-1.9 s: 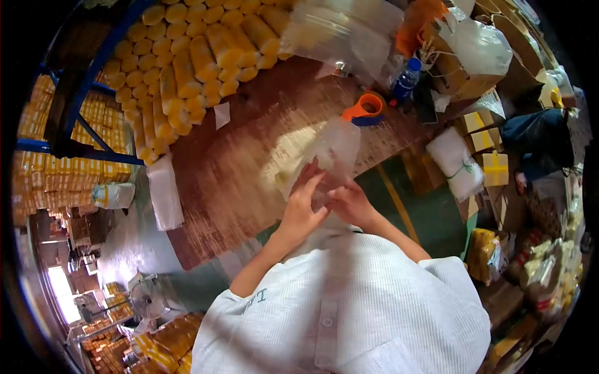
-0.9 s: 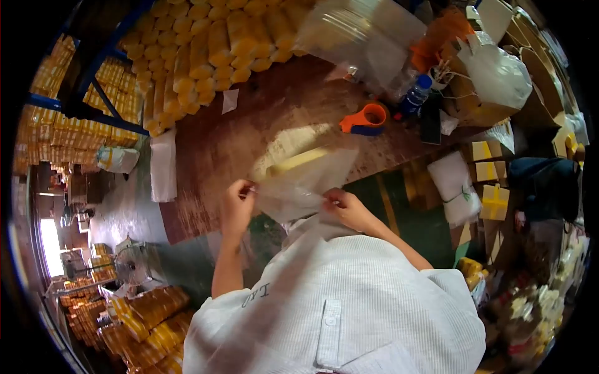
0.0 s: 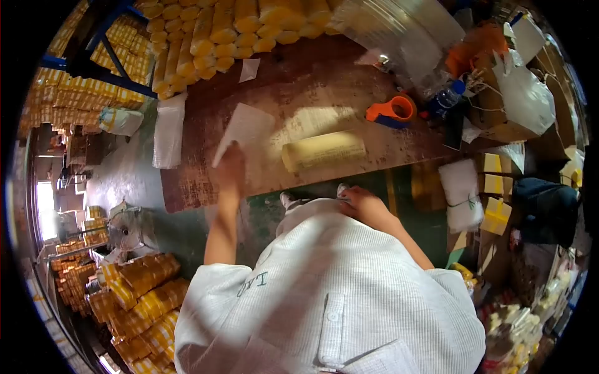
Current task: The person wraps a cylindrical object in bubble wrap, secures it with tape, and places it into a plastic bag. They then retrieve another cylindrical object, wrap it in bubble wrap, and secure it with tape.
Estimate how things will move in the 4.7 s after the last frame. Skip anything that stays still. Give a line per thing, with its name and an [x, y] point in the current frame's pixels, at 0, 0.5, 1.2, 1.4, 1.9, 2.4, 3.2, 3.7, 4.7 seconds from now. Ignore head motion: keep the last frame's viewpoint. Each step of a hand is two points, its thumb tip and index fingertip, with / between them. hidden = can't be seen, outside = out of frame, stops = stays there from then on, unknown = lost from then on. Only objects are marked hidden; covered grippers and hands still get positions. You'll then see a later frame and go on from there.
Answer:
clear bubble wrap bag: [245, 133] [249, 149] [239, 160] [238, 159] [259, 155] [248, 172] [280, 154] [273, 154] [328, 94]
pale yellow cylindrical roll: [323, 151] [323, 151] [309, 152] [312, 156] [325, 144] [321, 160] [326, 142] [319, 138] [350, 140]
left hand: [239, 154]/[234, 150] [273, 174]/[266, 172] [259, 188]/[255, 186] [261, 184]/[256, 180] [297, 166]/[292, 166] [284, 159]/[281, 163] [332, 162]/[331, 160] [330, 154]/[320, 162] [331, 151]/[322, 139]
right hand: [344, 206]/[344, 196] [350, 188]/[351, 178] [327, 167]/[303, 144] [331, 169]/[309, 149] [340, 160]/[323, 136] [336, 164]/[317, 155] [341, 157]/[323, 136] [332, 140]/[330, 119] [362, 128]/[363, 127]

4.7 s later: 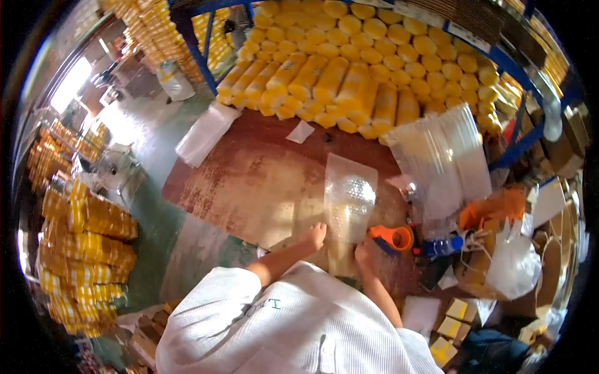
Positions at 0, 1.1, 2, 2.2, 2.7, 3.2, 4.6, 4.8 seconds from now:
clear bubble wrap bag: [350, 196] [363, 207] [316, 224] [313, 238] [288, 235] [250, 226] [267, 192] [280, 201]
pale yellow cylindrical roll: [344, 243] [344, 238] [317, 221] [312, 236] [284, 241] [243, 227] [254, 196] [278, 199]
left hand: [324, 243]/[322, 230] [323, 223]/[323, 218] [293, 229]/[297, 221] [292, 258]/[293, 253] [280, 283]/[287, 279] [234, 203]/[268, 208] [238, 174]/[266, 172] [294, 227]/[296, 211]
right hand: [360, 239]/[362, 238] [354, 249]/[360, 247] [342, 219]/[346, 235] [342, 226]/[346, 243] [288, 221]/[292, 241] [241, 217]/[263, 239] [278, 189]/[283, 190] [289, 206]/[286, 201]

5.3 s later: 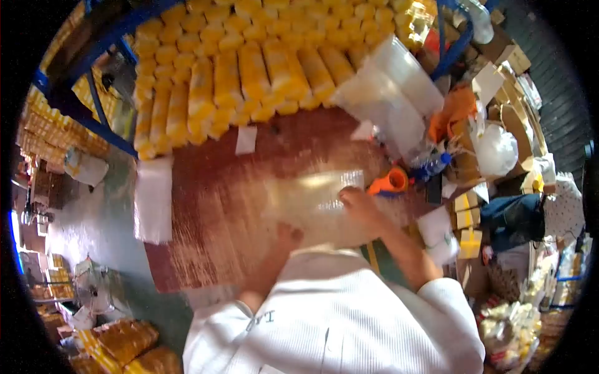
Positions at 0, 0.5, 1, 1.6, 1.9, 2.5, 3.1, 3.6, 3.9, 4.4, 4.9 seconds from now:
clear bubble wrap bag: [318, 204] [315, 179] [315, 182] [314, 232] [312, 229] [308, 236] [317, 235] [325, 228] [326, 230] [324, 226] [322, 217]
pale yellow cylindrical roll: [314, 194] [310, 178] [313, 180] [315, 234] [312, 229] [308, 238] [317, 238] [325, 231] [326, 232] [324, 229] [321, 219]
left hand: [287, 222]/[289, 226] [276, 192]/[259, 176] [294, 200]/[295, 191] [295, 235]/[284, 233] [293, 247]/[283, 243] [294, 247]/[287, 239] [278, 236]/[281, 230] [319, 229]/[316, 207] [319, 225]/[314, 219] [312, 217]/[315, 214] [315, 213]/[314, 205]
right hand: [343, 201]/[342, 198] [343, 190]/[342, 173] [336, 195]/[335, 191] [336, 223]/[338, 218] [340, 233]/[339, 231] [331, 249]/[326, 235] [338, 224]/[336, 221] [338, 215]/[337, 212] [336, 213]/[336, 209] [333, 218]/[329, 211] [335, 205]/[330, 202]

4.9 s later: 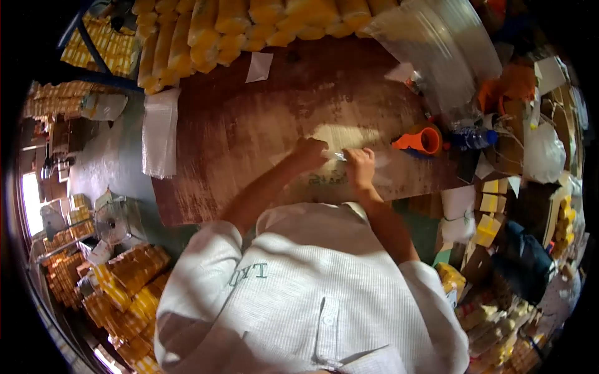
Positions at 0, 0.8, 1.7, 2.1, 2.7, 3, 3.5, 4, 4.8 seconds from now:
left hand: [325, 161]/[327, 151] [329, 172]/[322, 156] [323, 164]/[319, 155] [324, 158]/[322, 150] [293, 151]/[291, 146] [290, 176]/[294, 165] [327, 175]/[323, 146] [333, 175]/[324, 146] [333, 155]/[326, 148]
right hand: [350, 156]/[345, 151] [345, 153]/[342, 148] [353, 158]/[342, 154] [348, 179]/[342, 153] [349, 175]/[338, 152] [352, 176]/[336, 163] [353, 173]/[341, 163] [346, 156]/[338, 142] [335, 152]/[334, 149]

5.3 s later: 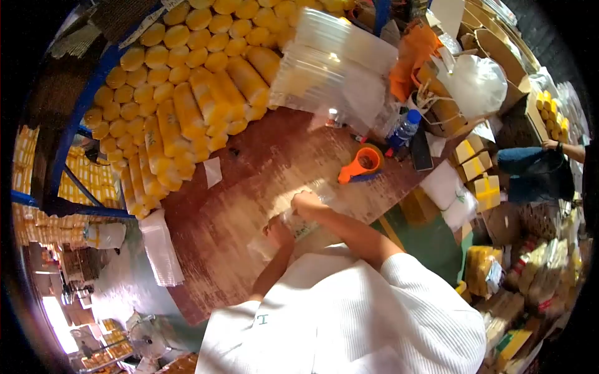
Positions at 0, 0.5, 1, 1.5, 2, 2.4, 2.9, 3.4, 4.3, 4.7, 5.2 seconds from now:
clear bubble wrap bag: [296, 224] [296, 231] [298, 228] [299, 224] [300, 225] [297, 223] [292, 220] [286, 209] [279, 219] stops
pale yellow cylindrical roll: [296, 225] [296, 233] [298, 228] [300, 225] [300, 226] [297, 224] [293, 221] [286, 210] [279, 221] stops
orange and blue tape dispenser: [362, 165] [362, 165] [362, 165] [362, 165] [362, 165] [362, 165] [356, 162] [353, 194] [309, 202] [311, 205] [305, 204]
left hand: [285, 220]/[282, 216] [296, 226]/[294, 214] [303, 234]/[290, 213] [304, 235]/[291, 212] [299, 246]/[294, 218] [299, 243]/[294, 218] [297, 241]/[296, 218] [296, 228]/[287, 209] [289, 225]/[275, 212] [293, 229]/[276, 214] [294, 230]/[275, 211]
right hand: [298, 214]/[299, 211] [298, 212]/[297, 208] [298, 213]/[296, 210] [319, 214]/[304, 212] [325, 216]/[306, 212] [335, 212]/[322, 204] [362, 173]/[362, 162] [368, 173]/[349, 173] [291, 193]/[316, 191] [301, 193]/[321, 200] [313, 208]/[318, 212]

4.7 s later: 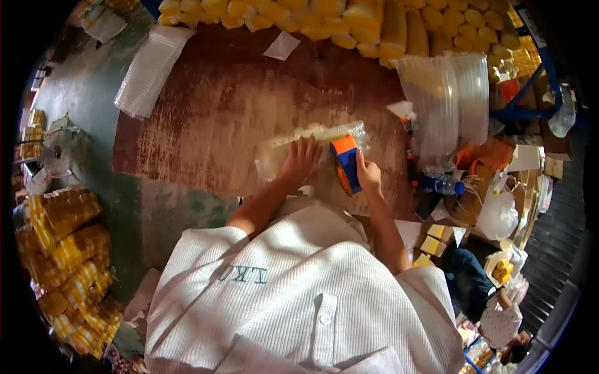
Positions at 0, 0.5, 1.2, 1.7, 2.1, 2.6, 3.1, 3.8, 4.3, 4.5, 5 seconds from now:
clear bubble wrap bag: [315, 148] [316, 148] [320, 132] [316, 142] [312, 140] [313, 135] [318, 126] [311, 108] [312, 100] [311, 94] [311, 79]
pale yellow cylindrical roll: [314, 150] [314, 150] [317, 133] [316, 142] [312, 141] [313, 136] [317, 126] [310, 109] [311, 100] [310, 95] [310, 79]
orange and blue tape dispenser: [347, 165] [350, 162] [348, 129] [349, 134] [351, 129] [351, 150] [382, 225] [349, 176] [350, 165] [347, 150] [336, 113]
left hand: [315, 168]/[318, 143] [313, 169]/[318, 139] [314, 150]/[310, 116] [315, 154]/[315, 121] [317, 155]/[311, 118] [313, 154]/[308, 118] [321, 143]/[312, 108] [302, 117]/[308, 103] [311, 121]/[314, 85] [310, 106]/[309, 80] [299, 90]/[312, 65]
right hand: [358, 151]/[358, 169] [358, 173]/[352, 177] [347, 157]/[364, 140] [364, 126]/[354, 131] [366, 113]/[366, 113] [360, 148]/[350, 154] [391, 227]/[386, 229] [351, 175]/[351, 188] [352, 166]/[347, 181] [349, 149]/[344, 164] [337, 110]/[334, 128]

